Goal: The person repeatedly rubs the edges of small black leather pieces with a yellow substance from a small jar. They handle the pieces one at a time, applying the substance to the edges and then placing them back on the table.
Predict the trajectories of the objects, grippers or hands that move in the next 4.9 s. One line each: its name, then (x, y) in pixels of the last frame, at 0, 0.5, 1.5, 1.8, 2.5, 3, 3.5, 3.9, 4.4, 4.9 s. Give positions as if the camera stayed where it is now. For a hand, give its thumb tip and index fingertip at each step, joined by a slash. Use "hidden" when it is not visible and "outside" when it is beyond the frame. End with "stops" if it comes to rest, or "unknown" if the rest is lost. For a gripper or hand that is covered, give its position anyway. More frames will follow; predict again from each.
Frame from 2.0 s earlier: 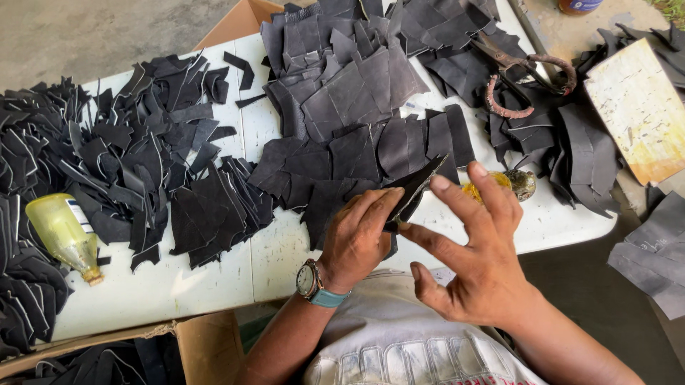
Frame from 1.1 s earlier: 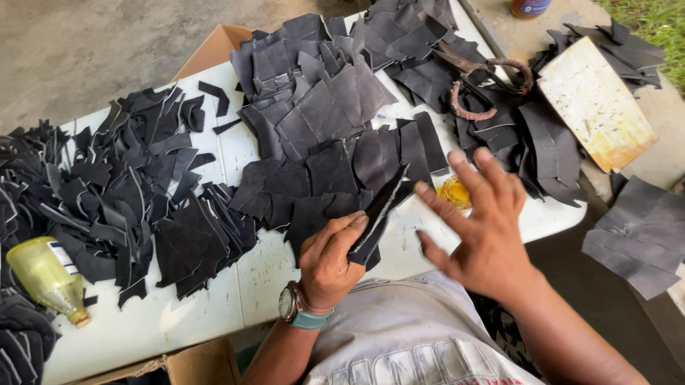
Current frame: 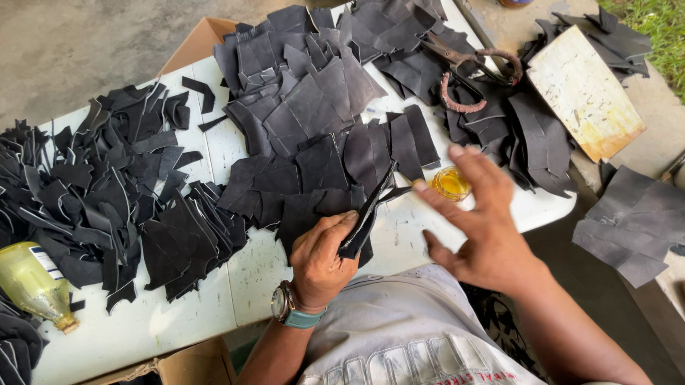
right hand: (426, 236)/(410, 194) (437, 223)/(432, 175) (463, 208)/(461, 182) (462, 202)/(459, 184) (382, 273)/(377, 219) (376, 289)/(367, 252) (380, 281)/(369, 242) (382, 266)/(372, 227) (397, 249)/(387, 209) (408, 236)/(398, 194)

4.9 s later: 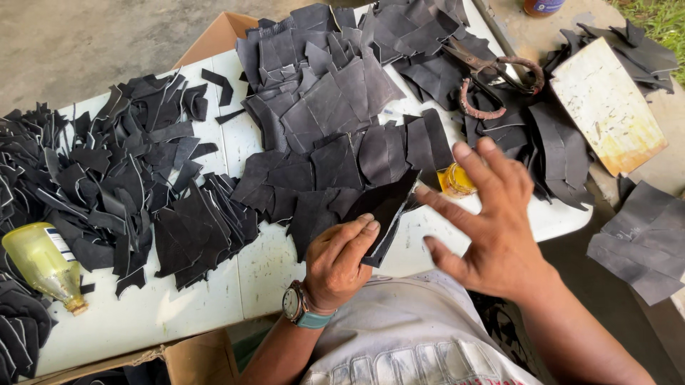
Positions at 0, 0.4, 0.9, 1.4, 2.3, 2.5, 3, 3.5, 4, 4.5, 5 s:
bunch of black leather pieces: (386, 212) (381, 218) (377, 216) (377, 216) (395, 246) (395, 246) (291, 211) (298, 250) (279, 241) stops
left hand: (362, 234)/(371, 220) (363, 233)/(367, 221) (365, 228)/(359, 220) (365, 228)/(361, 217) (379, 249)/(374, 238) (379, 243)/(374, 237) (259, 218)/(251, 208) (310, 234)/(318, 212) (233, 182)/(225, 161) (202, 233)/(183, 173) (201, 231)/(197, 184)
right hand: (423, 239)/(416, 196) (441, 215)/(443, 163) (429, 237)/(431, 183) (403, 259)/(393, 215) (431, 244)/(445, 168) (471, 193)/(505, 130) (507, 181)/(551, 140) (468, 188)/(504, 144) (460, 193)/(486, 151) (444, 191)/(460, 151) (435, 196)/(457, 151)

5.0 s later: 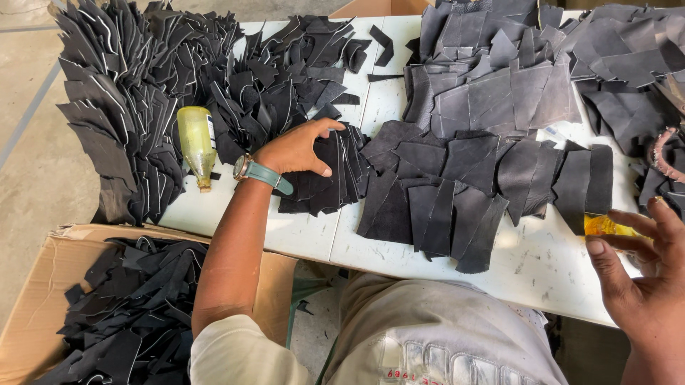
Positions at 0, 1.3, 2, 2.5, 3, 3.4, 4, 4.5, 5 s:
bunch of black leather pieces: (312, 187) (314, 179) (471, 234) (593, 220) (575, 224) (596, 231) (596, 228) (604, 235) (593, 233)
left hand: (327, 174)/(339, 131) (328, 162)/(329, 146) (417, 201)/(410, 192) (502, 171)/(489, 160) (518, 169)/(504, 162) (541, 204)/(537, 148) (548, 214)/(552, 200) (560, 225)/(572, 208) (552, 227)/(556, 216)
right hand: (591, 240)/(656, 203) (582, 242)/(643, 202) (499, 287)/(549, 167) (661, 189)/(656, 126) (627, 194)/(632, 141) (601, 215)/(653, 156) (596, 224)/(650, 170) (605, 227)/(656, 179) (599, 227)/(653, 177)

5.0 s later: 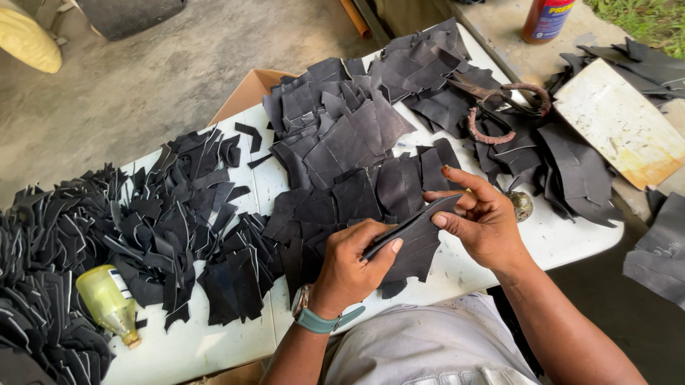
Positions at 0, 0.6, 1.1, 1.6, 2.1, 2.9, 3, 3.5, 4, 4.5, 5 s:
bunch of black leather pieces: (411, 235) (400, 233) (405, 239) (414, 237) (413, 236) (423, 248) (424, 248) (419, 250) (408, 245) stops
left hand: (396, 240)/(395, 230) (381, 241)/(377, 228) (390, 247)/(390, 232) (398, 244)/(396, 230) (397, 240)/(396, 234) (405, 248)/(398, 240) (405, 251)/(399, 243) (401, 255)/(404, 243) (390, 250)/(394, 239) (395, 251)/(394, 236) (397, 244)/(393, 243)
right hand: (436, 221)/(445, 172) (481, 215)/(491, 167) (467, 235)/(467, 200) (479, 269)/(469, 206) (471, 245)/(470, 191) (451, 237)/(471, 168) (455, 235)/(471, 172) (458, 242)/(478, 199) (456, 262)/(459, 230) (468, 240)/(462, 199) (497, 285)/(478, 222)

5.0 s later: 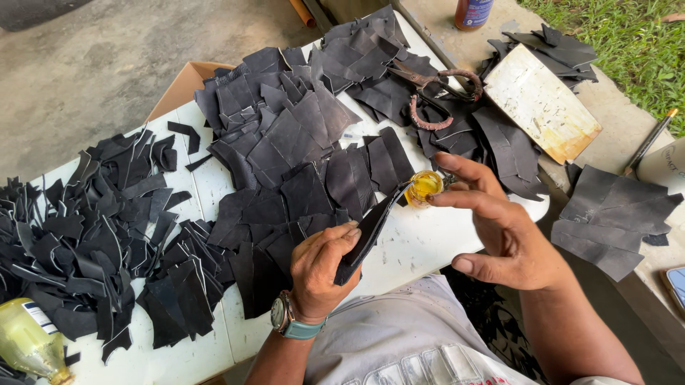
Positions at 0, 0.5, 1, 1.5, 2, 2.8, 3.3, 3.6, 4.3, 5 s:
left hand: (357, 235)/(353, 234) (356, 235)/(353, 231) (355, 236)/(352, 226) (355, 240)/(354, 220) (351, 239)/(350, 214) (361, 234)/(354, 224) (359, 230)/(352, 222) (360, 234)/(354, 217) (343, 237)/(350, 216) (350, 235)/(348, 224)
right hand: (457, 266)/(436, 206) (412, 269)/(394, 218) (398, 260)/(387, 211) (379, 281)/(364, 247) (436, 218)/(436, 193) (401, 293)/(383, 205) (381, 297)/(361, 239) (373, 297)/(351, 255) (384, 267)/(367, 237) (437, 209)/(429, 184)

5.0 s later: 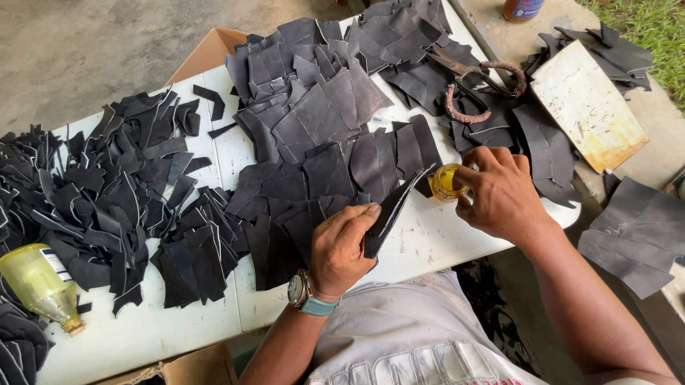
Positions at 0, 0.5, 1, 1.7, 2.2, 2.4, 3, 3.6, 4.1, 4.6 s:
left hand: (373, 220)/(374, 208) (375, 221)/(376, 208) (372, 224)/(376, 212) (379, 222)/(375, 204) (376, 225)/(372, 204) (376, 224)/(373, 205) (376, 224)/(373, 206) (374, 225)/(375, 205) (385, 231)/(374, 211) (370, 225)/(376, 213)
right hand: (462, 203)/(456, 177) (410, 261)/(394, 213) (428, 226)/(419, 180) (389, 281)/(380, 230) (404, 276)/(388, 238) (414, 247)/(401, 214) (402, 271)/(390, 240) (399, 263)/(389, 223) (418, 239)/(411, 197) (452, 210)/(451, 164)

